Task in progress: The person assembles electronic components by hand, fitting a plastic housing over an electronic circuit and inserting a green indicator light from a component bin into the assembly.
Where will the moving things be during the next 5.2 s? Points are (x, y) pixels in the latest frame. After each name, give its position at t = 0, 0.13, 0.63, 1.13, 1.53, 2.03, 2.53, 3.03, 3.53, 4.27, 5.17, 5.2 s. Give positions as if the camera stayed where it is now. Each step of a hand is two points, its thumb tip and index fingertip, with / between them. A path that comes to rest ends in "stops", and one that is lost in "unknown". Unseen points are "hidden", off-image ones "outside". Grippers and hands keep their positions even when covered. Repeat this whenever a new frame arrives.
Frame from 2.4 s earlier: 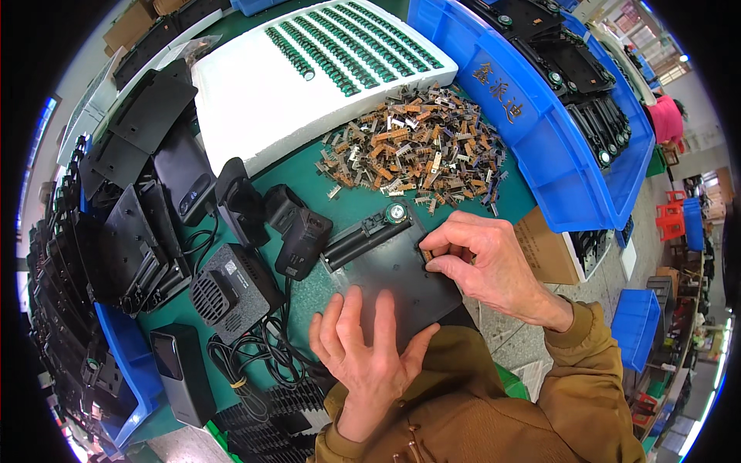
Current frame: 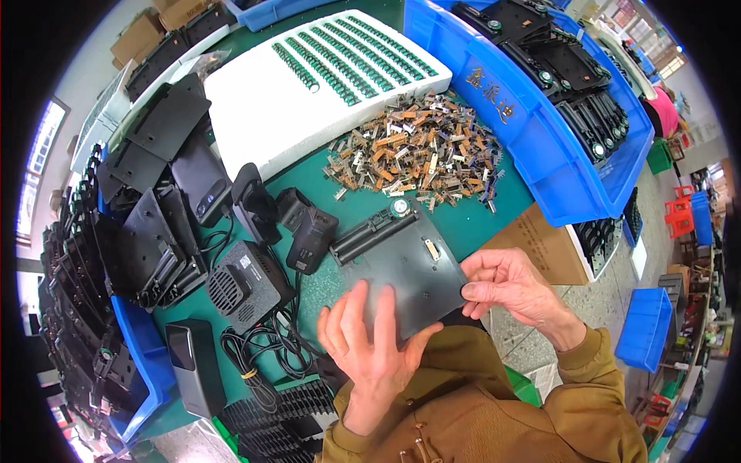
black plastic housing plate: (399, 271) (426, 270) (646, 156) (596, 71) (590, 69) (581, 69) (575, 66) (564, 61) stops
small brown slide switch: (432, 249) (453, 246) (614, 143) (597, 88) (587, 82) hidden hidden hidden hidden hidden hidden hidden
black plastic housing plate: (168, 122) (168, 122) (168, 122) (168, 122) (168, 122) (168, 122) (168, 122) (168, 122) (168, 122) (172, 116) (461, 272) (460, 282)
left hand: (433, 323)/(384, 290) (421, 315)/(363, 287) (405, 326)/(340, 296) (405, 323)/(351, 292) (403, 326)/(354, 294) (404, 326)/(358, 295) (399, 326)/(356, 295) (395, 327)/(362, 296) (416, 321)/(398, 291) (417, 316)/(406, 290) (385, 325)/(354, 291) (379, 329)/(354, 294)
right hand: (466, 288)/(456, 279) (485, 286)/(475, 275) (637, 202)/(623, 186) (589, 97)/(593, 97) (572, 89)/(580, 91) (565, 91)/(566, 91) (559, 90)/(561, 92) (569, 84)/(566, 85) (371, 250)/(344, 226) (186, 156)/(196, 86) (564, 259)/(412, 246) (548, 270)/(414, 267)

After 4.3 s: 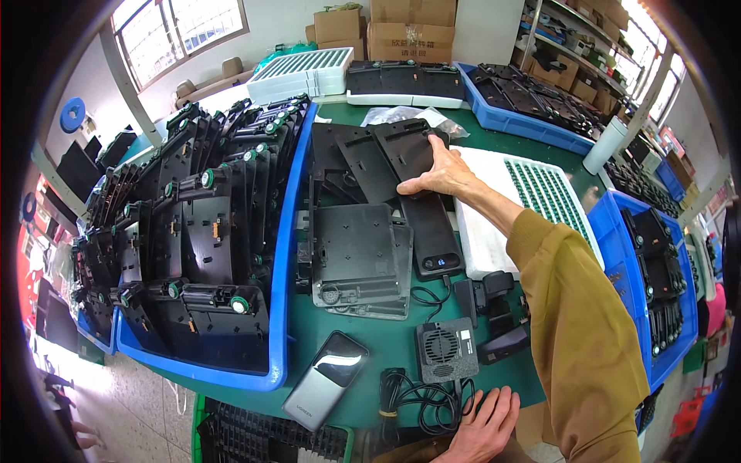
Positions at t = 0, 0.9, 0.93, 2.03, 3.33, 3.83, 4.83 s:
black plastic housing plate: (411, 148) (588, 394) (578, 400) (512, 389) (517, 381) (519, 387) (525, 386)
round green indicator light: (549, 237) (549, 237) (549, 237) (549, 237) (562, 275) (542, 348) (545, 348)
left hand: (509, 419)/(514, 398) (491, 416)/(504, 385) (488, 417)/(505, 386) (508, 409)/(503, 384) (506, 405)/(503, 376) (509, 406)/(503, 378) (512, 406)/(504, 379)
right hand: (403, 192)/(433, 138) (626, 401)/(548, 371) (614, 407)/(537, 385) (542, 402)/(535, 420) (553, 281)/(546, 266) (536, 353)/(536, 341) (541, 358)/(543, 344)

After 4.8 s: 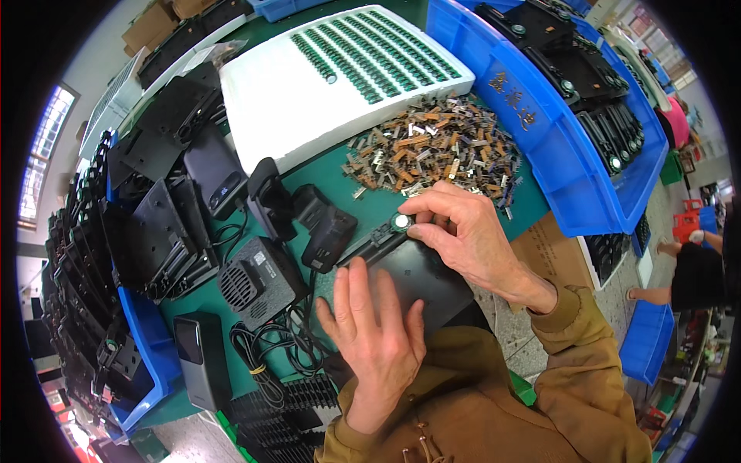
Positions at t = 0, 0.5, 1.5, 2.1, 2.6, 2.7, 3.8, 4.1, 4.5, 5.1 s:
small brown slide switch: hidden hidden (460, 209) (455, 230) (457, 232) (454, 233) (450, 237) (440, 254) (430, 263) (429, 261)
right hand: (417, 231)/(409, 212) (439, 227)/(431, 210) (470, 220)/(464, 206) (463, 239)/(456, 223) (465, 236)/(458, 226) (463, 238)/(458, 227) (460, 241)/(446, 230) (445, 261)/(438, 248) (435, 270)/(428, 259) (437, 264)/(430, 254)

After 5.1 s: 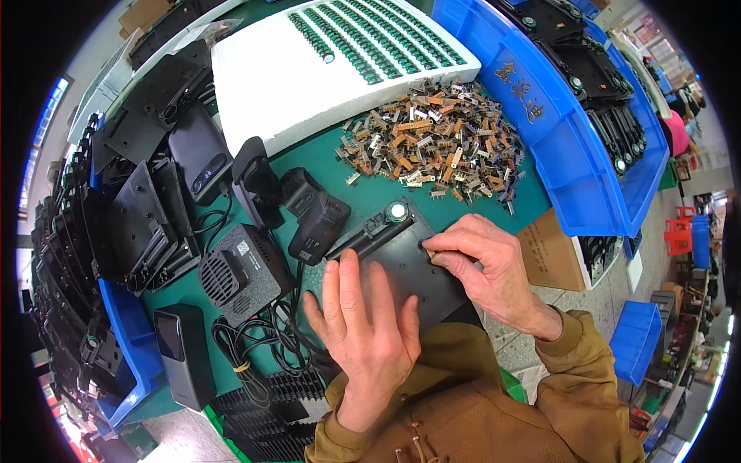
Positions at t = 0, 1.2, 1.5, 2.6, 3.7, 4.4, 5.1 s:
black plastic housing plate: (401, 266) (399, 269) (485, 274) (592, 78) (585, 65) stops
round green indicator light: (398, 211) (394, 209) (452, 192) (617, 83) hidden hidden hidden
small brown slide switch: (431, 253) (429, 251) (491, 243) (602, 92) hidden hidden hidden
left hand: (408, 297)/(374, 271) (424, 308)/(370, 265) (410, 350)/(338, 270) (411, 330)/(358, 268) (430, 322)/(374, 269) (443, 301)/(404, 270) (451, 300)/(412, 268)
right hand: (439, 257)/(432, 246) (462, 283)/(449, 247) (528, 283)/(515, 238) (593, 99)/(598, 99) (615, 100)/(610, 97) (206, 116)/(212, 92) (182, 118)/(197, 54)

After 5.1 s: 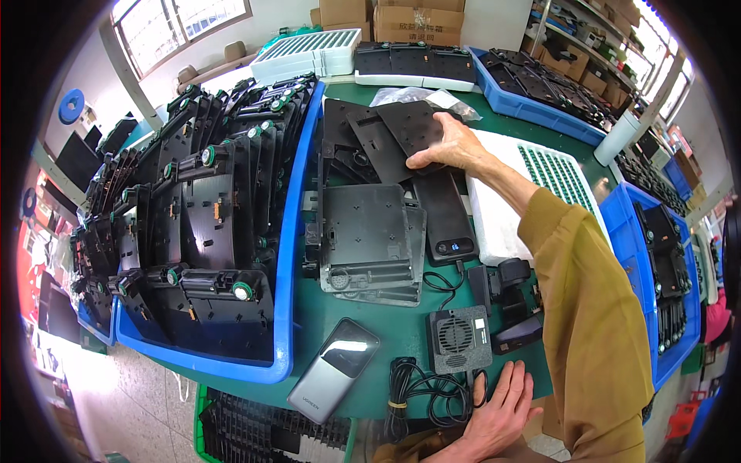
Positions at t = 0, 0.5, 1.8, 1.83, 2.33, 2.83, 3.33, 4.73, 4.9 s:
black plastic housing plate: (417, 133) (544, 251) (544, 387) (544, 387) (531, 379) (530, 375) (529, 375) (538, 377) hidden
round green indicator light: (552, 218) (552, 218) (552, 218) (552, 218) (552, 218) (534, 204) (566, 241) (548, 338) (547, 338)
left hand: (537, 409)/(526, 380) (517, 401)/(517, 374) (511, 420)/(517, 399) (513, 421)/(520, 396) (513, 428)/(524, 387) (524, 425)/(524, 388) (516, 421)/(523, 384) (520, 421)/(527, 382) unknown
right hand: (414, 164)/(439, 116) (573, 304)/(549, 194) (549, 364)/(540, 358) (548, 365)/(540, 359) (579, 262)/(572, 249) (537, 207)/(537, 204) (566, 245)/(555, 230) (545, 346)/(549, 335) (544, 348)/(548, 338)

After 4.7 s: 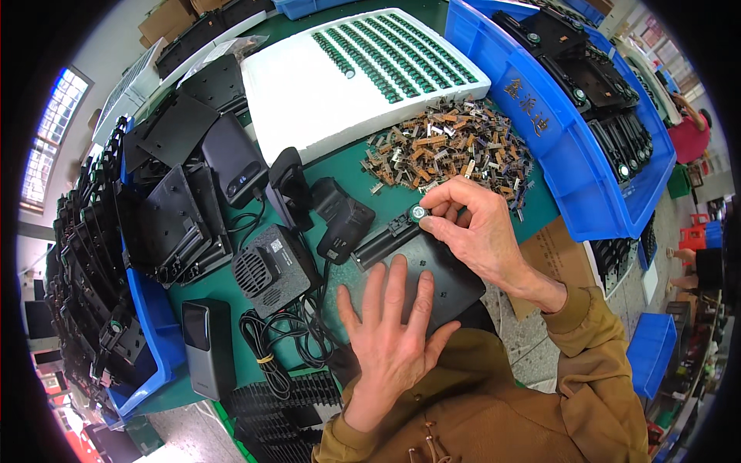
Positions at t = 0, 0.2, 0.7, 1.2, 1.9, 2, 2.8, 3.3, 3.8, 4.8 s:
small brown slide switch: hidden hidden hidden hidden hidden hidden (484, 214) (458, 221) (458, 235) (454, 252)
right hand: (427, 222)/(426, 208) (426, 225)/(426, 211) (423, 217)/(419, 207) (424, 212)/(419, 200) (415, 218)/(418, 203) (415, 217)/(418, 203) (491, 229)/(488, 214) (469, 223)/(465, 218) (466, 241)/(462, 234) (464, 259)/(458, 245)

